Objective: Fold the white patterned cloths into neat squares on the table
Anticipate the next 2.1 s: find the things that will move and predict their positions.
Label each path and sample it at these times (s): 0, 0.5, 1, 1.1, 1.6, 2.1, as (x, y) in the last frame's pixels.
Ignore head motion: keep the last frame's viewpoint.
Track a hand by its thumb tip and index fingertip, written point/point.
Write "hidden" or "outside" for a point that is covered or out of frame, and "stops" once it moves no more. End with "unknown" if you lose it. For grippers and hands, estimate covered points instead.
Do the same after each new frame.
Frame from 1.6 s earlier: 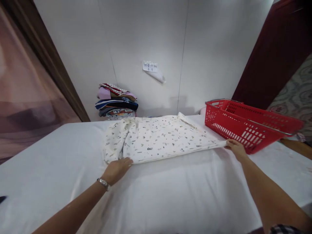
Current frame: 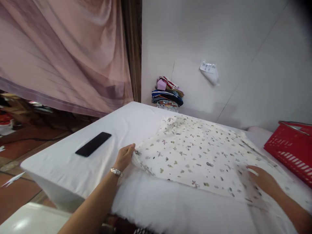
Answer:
white patterned cloth: (212, 156) (204, 153) (198, 153) stops
left hand: (135, 144)/(134, 154) (134, 143)/(134, 153) (133, 142)/(133, 152) (133, 142)/(134, 152) (133, 161)/(132, 166) (134, 160)/(131, 165)
right hand: (248, 165)/(244, 170) (144, 174)/(143, 160) (134, 159)/(132, 158) (135, 159)/(133, 160) (132, 164)/(134, 162) (132, 159)/(132, 162)

